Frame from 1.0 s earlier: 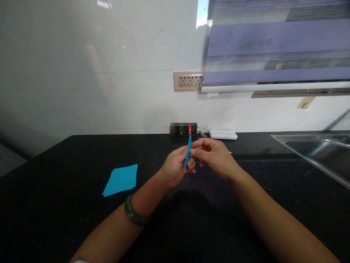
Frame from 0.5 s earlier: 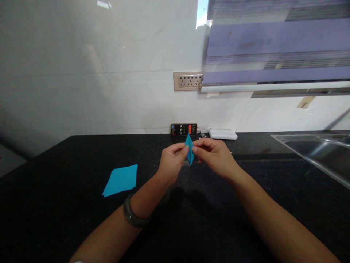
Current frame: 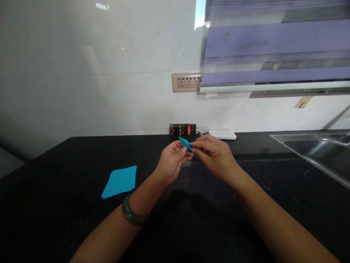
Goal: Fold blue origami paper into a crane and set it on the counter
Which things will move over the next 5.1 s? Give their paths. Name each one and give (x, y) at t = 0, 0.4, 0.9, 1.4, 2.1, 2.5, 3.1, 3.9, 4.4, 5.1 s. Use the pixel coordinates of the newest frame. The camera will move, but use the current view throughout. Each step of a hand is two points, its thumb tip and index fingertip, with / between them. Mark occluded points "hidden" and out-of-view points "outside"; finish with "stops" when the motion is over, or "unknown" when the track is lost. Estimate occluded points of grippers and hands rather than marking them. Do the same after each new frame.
folded blue origami paper: (186, 145) (187, 147) (187, 149) (187, 149) (188, 150) (190, 154) (190, 156) (192, 159) (191, 159) (190, 157)
left hand: (189, 149)/(188, 146) (192, 154)/(188, 148) (191, 155)/(187, 148) (190, 153)/(186, 147) (191, 151)/(189, 148) (194, 154)/(190, 151) (194, 155)/(192, 153) stops
right hand: (196, 149)/(189, 147) (195, 152)/(190, 149) (197, 153)/(189, 152) (198, 152)/(192, 150) (196, 147)/(194, 152) (196, 150)/(195, 155) (196, 153)/(194, 154) (199, 158)/(193, 161) (199, 158)/(193, 160) (198, 154)/(195, 156)

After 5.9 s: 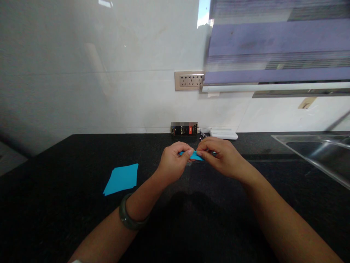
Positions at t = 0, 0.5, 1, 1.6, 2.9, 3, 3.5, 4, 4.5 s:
folded blue origami paper: (193, 156) (193, 149) (191, 149) (187, 147) (190, 143) (190, 145) (190, 146) (192, 149) (194, 154)
left hand: (195, 151)/(195, 154) (197, 155)/(193, 145) (194, 150)/(190, 148) (193, 150)/(191, 145) (189, 146)/(187, 145) (190, 145)/(187, 145) (191, 146)/(187, 139) (196, 151)/(191, 150) (201, 153)/(200, 157)
right hand: (201, 153)/(200, 156) (200, 149)/(200, 151) (201, 154)/(195, 152) (195, 152)/(196, 154) (194, 147)/(194, 148) (193, 147)/(193, 149) (194, 147)/(194, 146) (195, 147)/(198, 152) (193, 149)/(194, 149)

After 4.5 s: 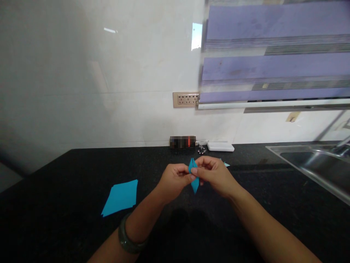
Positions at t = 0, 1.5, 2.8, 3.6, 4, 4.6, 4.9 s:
folded blue origami paper: (194, 176) (195, 181) (179, 160) (176, 160) (184, 170) (185, 169) (186, 173)
left hand: (199, 176)/(199, 178) (201, 179)/(195, 184) (183, 161)/(182, 167) (173, 154)/(172, 159) (187, 164)/(186, 170) (187, 165)/(186, 170) (190, 169)/(186, 175)
right hand: (192, 171)/(193, 170) (193, 164)/(204, 170) (182, 168)/(184, 175) (190, 166)/(193, 175) (184, 169)/(186, 179) (186, 171)/(193, 179) (187, 167)/(189, 169)

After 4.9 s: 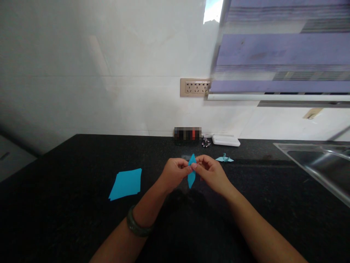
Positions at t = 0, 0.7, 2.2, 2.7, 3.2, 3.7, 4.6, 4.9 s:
folded blue origami paper: (191, 172) (189, 165) (196, 168) (196, 168) (195, 168) (196, 168) (194, 173) (193, 170)
left hand: (196, 168)/(192, 173) (192, 161)/(190, 161) (195, 171)/(197, 161) (197, 171)/(196, 163) (197, 165)/(195, 165) (196, 165)/(194, 166) (196, 163)/(194, 166) (194, 162)/(190, 168)
right hand: (193, 165)/(195, 167) (193, 166)/(196, 164) (202, 171)/(196, 164) (202, 172)/(195, 164) (200, 170)/(195, 165) (198, 164)/(197, 166) (194, 167)/(196, 167) (192, 171)/(194, 176)

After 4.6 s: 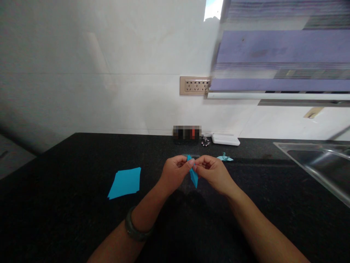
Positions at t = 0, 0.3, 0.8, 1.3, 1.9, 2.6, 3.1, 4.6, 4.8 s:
folded blue origami paper: (193, 172) (192, 169) (191, 168) (190, 167) (196, 189) (191, 177) (193, 174) stops
left hand: (194, 162)/(193, 166) (193, 161)/(189, 168) (191, 160)/(187, 168) (189, 159)/(187, 165) (189, 170)/(187, 173) (192, 162)/(189, 169) (194, 164)/(190, 171) (193, 164)/(193, 164) (190, 163)/(192, 161)
right hand: (193, 166)/(195, 166) (190, 170)/(192, 175) (189, 168)/(188, 175) (190, 168)/(190, 176) (191, 177)/(189, 184) (191, 169)/(195, 176) (194, 168)/(199, 173) (195, 165)/(194, 166) (197, 170)/(191, 166)

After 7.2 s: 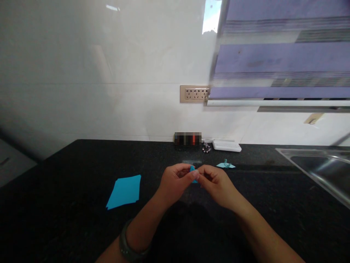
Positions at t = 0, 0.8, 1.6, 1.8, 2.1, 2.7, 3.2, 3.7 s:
folded blue origami paper: (194, 174) (194, 175) (190, 175) (190, 175) (190, 169) (193, 166) (193, 166) (198, 164)
left hand: (197, 173)/(197, 171) (195, 172)/(194, 179) (190, 166)/(191, 176) (190, 167)/(191, 174) (193, 168)/(191, 174) (192, 167)/(194, 175) (193, 167)/(195, 175) (195, 172)/(195, 172)
right hand: (196, 174)/(198, 182) (190, 181)/(193, 192) (189, 179)/(192, 190) (190, 178)/(192, 190) (192, 175)/(191, 184) (198, 169)/(195, 176) (197, 171)/(194, 176) (199, 170)/(200, 173)

